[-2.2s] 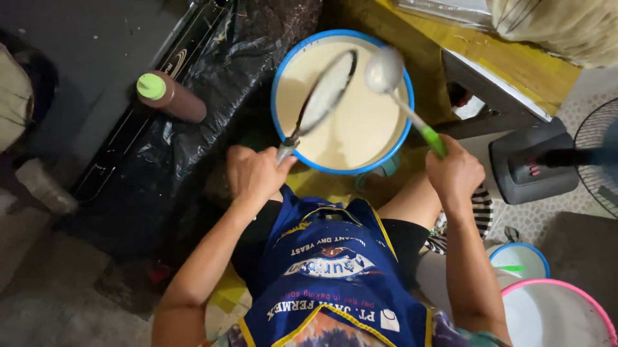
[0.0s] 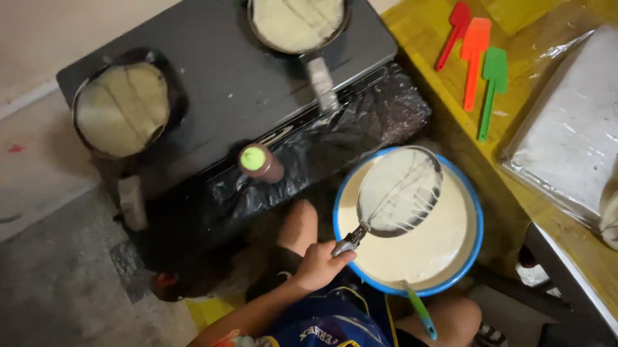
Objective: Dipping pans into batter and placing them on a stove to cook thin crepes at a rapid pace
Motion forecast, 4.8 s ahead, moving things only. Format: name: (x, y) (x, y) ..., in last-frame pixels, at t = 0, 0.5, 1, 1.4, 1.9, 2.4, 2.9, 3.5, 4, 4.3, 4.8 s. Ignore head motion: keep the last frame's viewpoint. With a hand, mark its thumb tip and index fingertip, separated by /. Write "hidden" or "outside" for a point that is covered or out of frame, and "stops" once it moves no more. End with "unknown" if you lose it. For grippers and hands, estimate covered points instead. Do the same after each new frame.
small frying pan: (399, 191) (376, 141) (303, 11) stops
small frying pan: (298, 19) (298, 7) (488, 50) outside outside outside (140, 164) (353, 219) (411, 252) (376, 208) (213, 174)
brown squeeze bottle with green cap: (262, 164) (262, 164) (262, 164) (262, 164) (262, 164) (262, 164) (262, 164) (418, 288) (471, 302) (469, 271) (308, 141)
left hand: (354, 254)/(342, 255) (341, 204)/(336, 227) (313, 70)/(322, 88) (276, 98)/(310, 106) (275, 205)/(292, 216) (389, 240)/(388, 215) (218, 270)/(213, 263) (313, 290)/(302, 293) (359, 308)/(348, 305) (332, 281)/(323, 285) (225, 283)/(220, 290)
right hand: (533, 330)/(544, 321) (312, 61)/(308, 74) (526, 167)/(498, 160) outside outside outside/(602, 156) (268, 195)/(305, 146) (382, 286)/(414, 239) (450, 315)/(477, 284) (447, 261)/(483, 240) (298, 155)/(324, 129)

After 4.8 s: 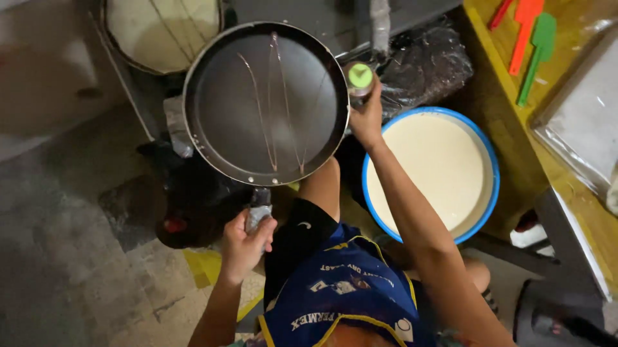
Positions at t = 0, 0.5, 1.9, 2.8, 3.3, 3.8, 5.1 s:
small frying pan: (266, 104) (452, 172) (437, 178) (436, 145) (459, 139) (467, 205) (487, 210)
ladle with green handle: (440, 261) (440, 261) (512, 232) (508, 175) (487, 199) (481, 207) (525, 198)
brown squeeze bottle with green cap: (359, 83) (346, 87) stops
left hand: (274, 220)/(268, 226) (362, 245)/(353, 249) (368, 209)/(347, 203) (383, 176)/(372, 191) (409, 203)/(403, 212) (415, 222)/(396, 220) (405, 237)/(394, 239)
right hand: (345, 98)/(378, 72) (599, 287)/(593, 288) (548, 270)/(550, 267) (532, 243)/(546, 224) (522, 278)/(534, 257) (501, 267)/(518, 251) (542, 276)/(566, 258)

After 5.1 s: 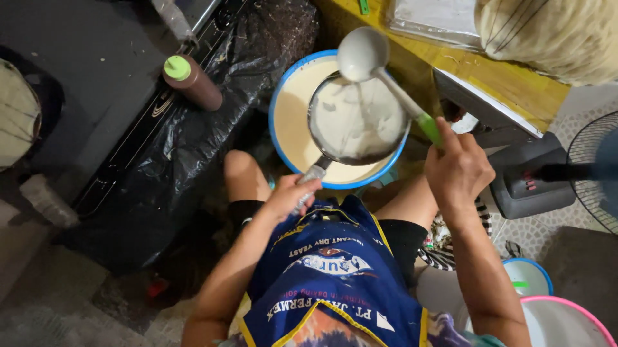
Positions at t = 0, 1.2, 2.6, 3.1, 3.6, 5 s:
small frying pan: (358, 118) (315, 103) outside (34, 118) stops
small frying pan: (18, 114) (18, 114) outside outside outside (323, 130)
ladle with green handle: (394, 89) (378, 174) (391, 180) stops
brown squeeze bottle with green cap: (193, 83) (193, 83) (193, 83) (193, 83) (193, 83) (360, 112)
left hand: (319, 181)/(316, 188) (302, 174)/(299, 178) (62, 187)/(59, 183) unknown
right hand: (439, 147)/(442, 120) (381, 182)/(386, 177) (409, 63)/(385, 49) outside outside (355, 130)/(363, 96)

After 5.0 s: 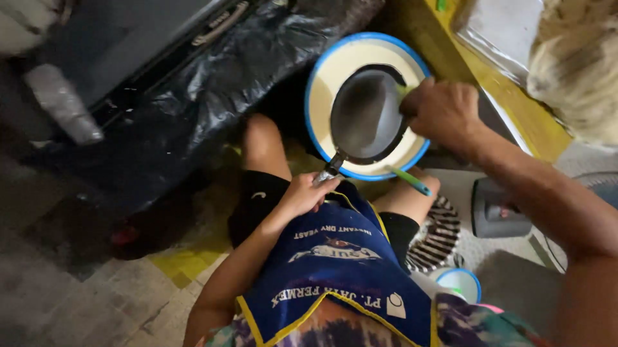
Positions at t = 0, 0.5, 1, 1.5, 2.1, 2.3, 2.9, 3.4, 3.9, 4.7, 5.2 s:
small frying pan: (371, 114) (377, 107) (59, 115) (323, 84) (360, 93) (367, 83) (348, 61) (375, 56) (404, 114) (386, 95) (382, 100)
ladle with green handle: (410, 180) (410, 180) (403, 175) (396, 170) (452, 136) (435, 141) (424, 80) (418, 105) (423, 115) (453, 111) (404, 156)
brown squeeze bottle with green cap: (423, 108) (439, 157) (250, 25) (235, 27) stops
left hand: (339, 181)/(328, 193) (345, 176)/(336, 186) (180, 197)/(172, 205) (300, 192)/(290, 201) (318, 148)/(296, 154) (323, 135)/(299, 133) (318, 114)/(312, 136) (354, 143)/(351, 154) (366, 161)/(348, 170) (344, 152)/(325, 156) (325, 140)/(316, 130)
right hand: (414, 124)/(432, 92) (410, 156)/(431, 139) (236, 53)/outside (398, 179)/(410, 174) (497, 165)/(496, 161) (482, 179)/(482, 164) (461, 143)/(475, 117) (466, 168)/(472, 147) (449, 170)/(460, 152) (465, 167)/(480, 154) (429, 181)/(425, 175)

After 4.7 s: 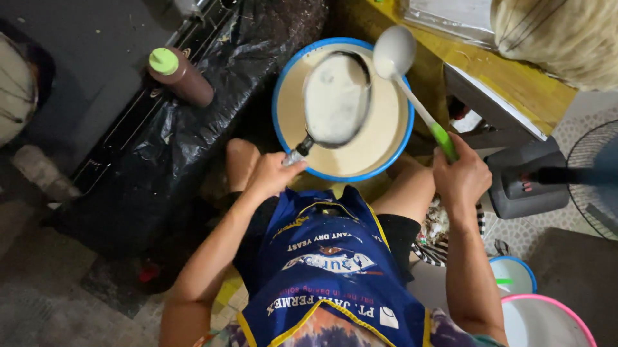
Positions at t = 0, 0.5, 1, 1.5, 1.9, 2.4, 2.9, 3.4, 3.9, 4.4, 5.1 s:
small frying pan: (192, 3) (192, 3) (192, 3) outside outside outside outside outside (173, 19) (118, 121) (343, 122)
small frying pan: (337, 99) (336, 105) (338, 96) (294, 73) outside outside outside outside outside outside hidden
ladle with green handle: (413, 98) (384, 152) (377, 173) (386, 180) stops
brown squeeze bottle with green cap: (182, 77) (182, 77) (182, 77) (182, 77) (182, 77) (182, 77) (182, 77) (182, 77) (193, 62) (204, 47) (391, 143)
left hand: (305, 163)/(291, 171) (286, 156)/(273, 149) (283, 160)/(276, 150) (283, 145)/(281, 171) outside/(197, 9) outside (213, 109)/(251, 110) (266, 128)/(282, 131) (307, 124)/(291, 116) (179, 221)/(177, 230) (313, 195)/(306, 208)
right hand: (437, 152)/(449, 135) (410, 173)/(408, 167) (383, 176)/(384, 177) outside outside outside outside outside (306, 104)/(269, 122) (178, 78)/(195, 44) (371, 165)/(382, 140)

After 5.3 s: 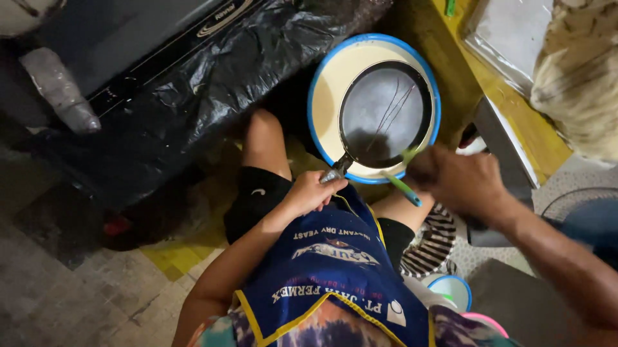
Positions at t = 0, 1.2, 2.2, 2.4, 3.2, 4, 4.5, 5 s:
small frying pan: (385, 115) (385, 105) (362, 106) (370, 99) (374, 71) (408, 93) (418, 121) (396, 101)
ladle with green handle: (402, 188) (402, 188) (406, 154) (450, 146) (429, 103) (415, 124) (452, 124) (460, 135)
brown squeeze bottle with green cap: (435, 173) (257, 22) stops
left hand: (345, 182)/(334, 193) (336, 206)/(321, 219) (315, 165)/(290, 171) (317, 155)/(292, 156) (337, 115)/(324, 133) (368, 139)/(358, 159) (365, 168)/(349, 177) (344, 153)/(323, 151)
right hand: (420, 184)/(441, 161) (534, 202)/(544, 199) (422, 171)/(424, 166) (481, 167)/(479, 170) (462, 163)/(472, 136) (444, 180)/(456, 157) (465, 180)/(478, 163) (470, 187)/(483, 173)

